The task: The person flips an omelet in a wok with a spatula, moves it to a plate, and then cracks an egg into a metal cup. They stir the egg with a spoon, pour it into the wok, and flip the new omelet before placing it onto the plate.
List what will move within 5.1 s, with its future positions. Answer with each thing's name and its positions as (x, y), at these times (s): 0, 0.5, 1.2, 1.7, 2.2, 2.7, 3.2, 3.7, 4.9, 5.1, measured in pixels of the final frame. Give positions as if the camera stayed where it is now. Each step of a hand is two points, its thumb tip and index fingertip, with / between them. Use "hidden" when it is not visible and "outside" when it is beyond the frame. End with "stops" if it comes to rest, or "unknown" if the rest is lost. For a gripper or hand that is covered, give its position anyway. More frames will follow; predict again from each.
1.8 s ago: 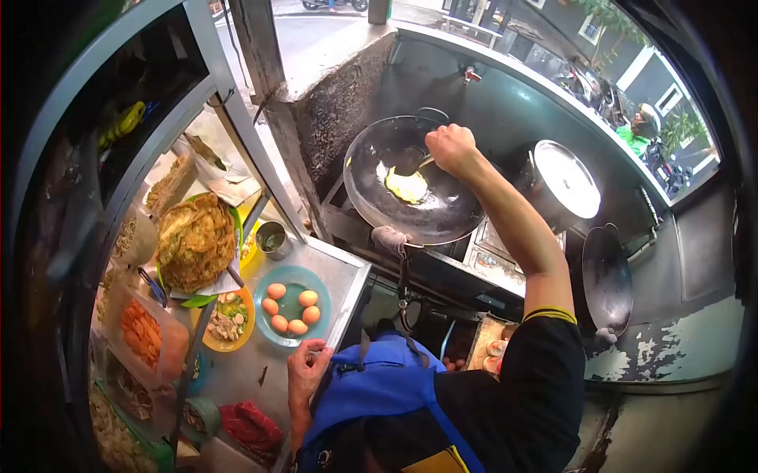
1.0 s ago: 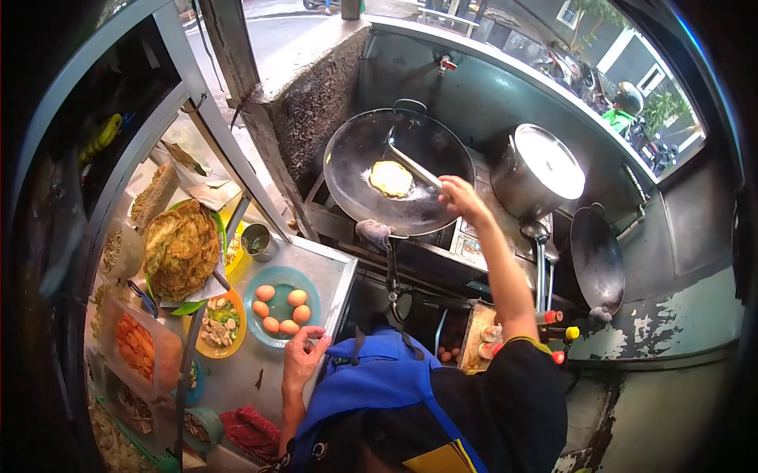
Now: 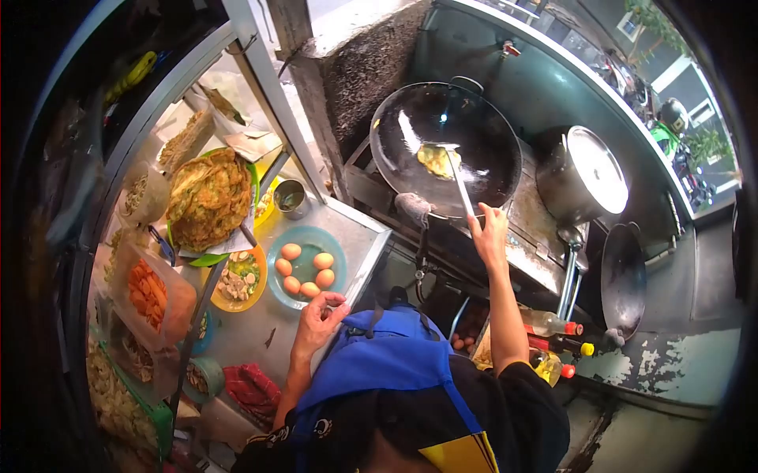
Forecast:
left hand: (345, 308)/(342, 302) (333, 317)/(327, 312) (317, 333)/(312, 328) (259, 366)/(249, 366) (270, 368)/(254, 361) (290, 337)/(287, 330) (329, 320)/(326, 310) (332, 326)/(331, 316) (325, 332)/(321, 324) (328, 332)/(324, 324)
right hand: (471, 218)/(483, 203) (416, 278)/(416, 278) (416, 276)/(416, 272) (414, 276)/(411, 271) (415, 272)/(412, 267) (415, 285)/(409, 272) (432, 327)/(435, 317) (428, 338)/(429, 331) (478, 201)/(472, 196) (484, 206)/(486, 188)

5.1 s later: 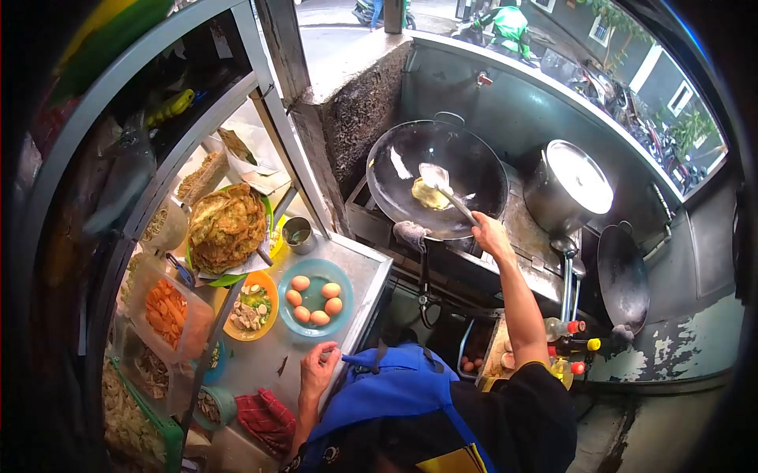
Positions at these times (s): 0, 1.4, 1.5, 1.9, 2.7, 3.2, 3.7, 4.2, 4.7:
long-handled metal spatula: (454, 199) (451, 212) (452, 212) (442, 197) (453, 198) (451, 214) (457, 211) stops
right hand: (473, 225)/(474, 208) (475, 239)/(470, 228) (477, 239)/(472, 224) (458, 218)/(454, 211) (467, 226)/(469, 213) (476, 242)/(472, 229) (483, 235)/(478, 221) stops

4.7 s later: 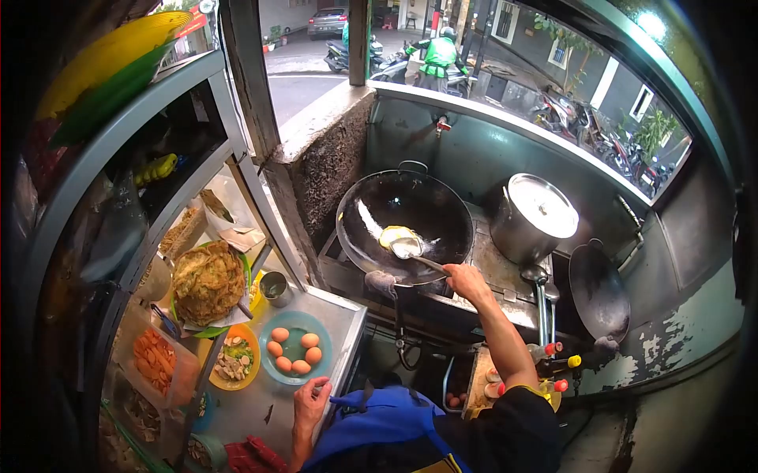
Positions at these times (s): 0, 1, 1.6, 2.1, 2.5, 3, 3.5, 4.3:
long-handled metal spatula: (426, 261) (431, 254) (429, 253) (445, 249) (441, 274) (438, 286) stops
left hand: (330, 386)/(326, 380) (327, 384)/(324, 379) (331, 386)/(328, 381) (362, 382)/(361, 373) (397, 348)/(384, 341) (405, 347)/(395, 344) (405, 347)/(394, 343) (383, 397)/(391, 396)
right hand: (450, 281)/(445, 268) (457, 266)/(451, 258) (453, 248)/(445, 240) (474, 247)/(468, 238) (463, 312)/(466, 300) (454, 329)/(457, 317) stops

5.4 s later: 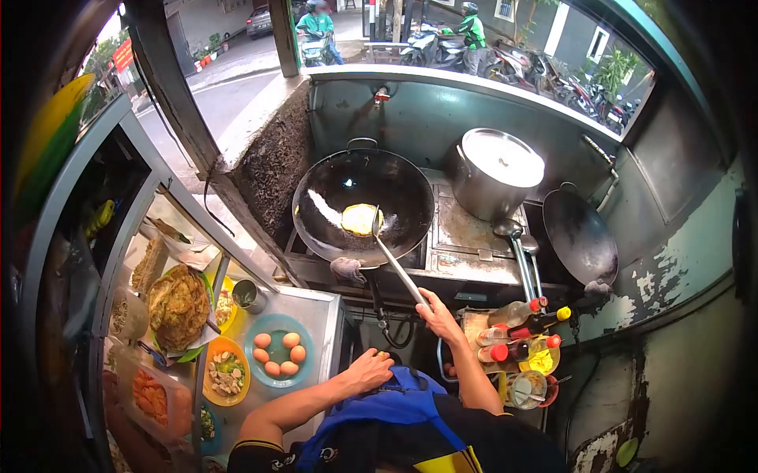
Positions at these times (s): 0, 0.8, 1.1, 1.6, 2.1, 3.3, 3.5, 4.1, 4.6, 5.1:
long-handled metal spatula: (397, 266) (381, 252) (391, 266) (390, 265) (390, 265) (393, 267) (392, 266) stops
green plaid towel: hidden (343, 316) (557, 429) (503, 444) (474, 438) (320, 313) (315, 334) (356, 395) (309, 327) (267, 311)
left hand: (383, 379)/(380, 375) (270, 279)/(272, 258) outside outside outside (312, 318)/(300, 305) (291, 335)/(280, 320) (336, 405)/(343, 391) (286, 344)/(284, 332) (173, 299)/(189, 294)

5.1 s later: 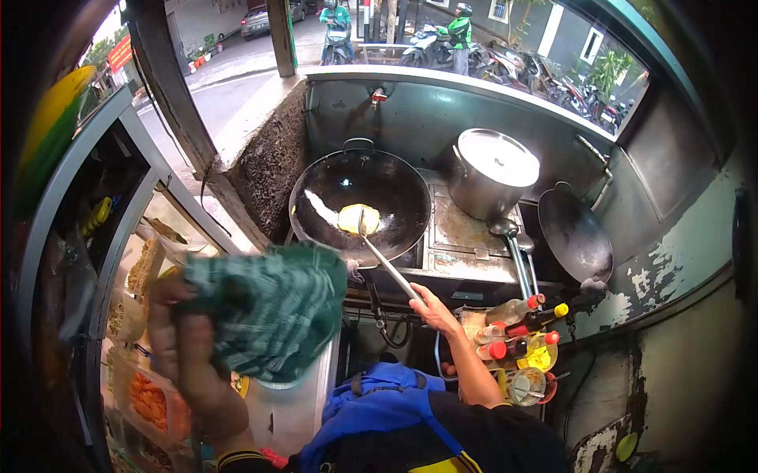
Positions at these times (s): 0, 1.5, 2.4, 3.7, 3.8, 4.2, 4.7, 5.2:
long-handled metal spatula: (386, 264) (387, 263) (388, 264) (386, 232) (378, 226) (371, 221) (409, 224) (393, 232)
small yellow omelet: (358, 219) (358, 219) (358, 219) (358, 219) (357, 218) (349, 204) (383, 199) (345, 221)
green plaid towel: (270, 310) (339, 392) (198, 318) outside stops
left hand: (179, 296)/(195, 291) (309, 384)/(306, 349) (151, 373)/(148, 365) outside (228, 447)/(232, 424) (308, 362)/(306, 354) (323, 372)/(323, 366) (323, 377)/(323, 369)
right hand: (410, 301)/(411, 286) (410, 302)/(412, 286) (410, 301)/(411, 284) (412, 220)/(405, 214) (404, 223)/(396, 214) (389, 240)/(388, 232) (429, 256)/(429, 250) (418, 255)/(421, 245)

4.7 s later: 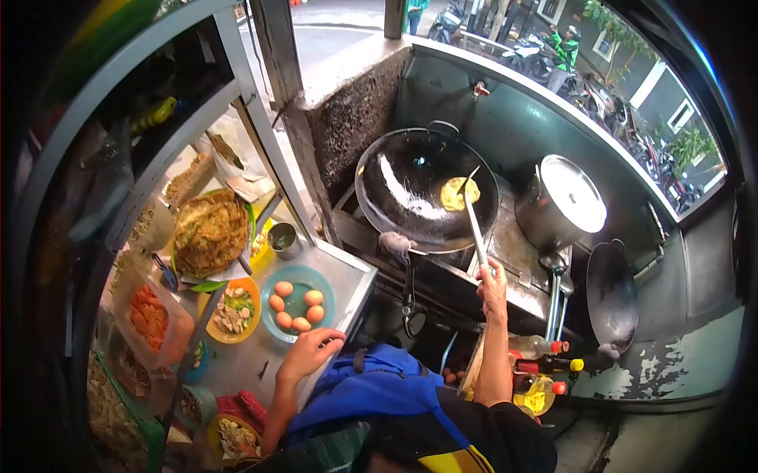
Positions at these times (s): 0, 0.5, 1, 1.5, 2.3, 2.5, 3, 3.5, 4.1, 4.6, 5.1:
long-handled metal spatula: (475, 227) (457, 229) (434, 225) (444, 223) (444, 212) (450, 204) (415, 171) (452, 200) (475, 219) (478, 209) (477, 185)
small yellow omelet: (459, 193) (417, 202) (417, 202) (417, 202) (416, 194) (417, 186) (384, 186) (415, 200) stops
left hand: (342, 344)/(343, 338) (340, 349)/(342, 341) (349, 352)/(350, 344) (352, 349)/(353, 340) (344, 353)/(345, 345) (338, 354)/(338, 347) (345, 361)/(347, 351) (379, 334)/(381, 326) (412, 318)/(402, 312) (410, 317)/(395, 315) (384, 332)/(382, 328)
right hand: (483, 265)/(484, 259) (472, 261)/(478, 252) (459, 255)/(456, 242) (464, 249)/(464, 236) (475, 229)/(470, 215) (474, 211)/(467, 202) (442, 180)/(445, 184) (484, 213)/(479, 209) (510, 235)/(505, 224) (511, 210)/(503, 211) (504, 199)/(501, 198)

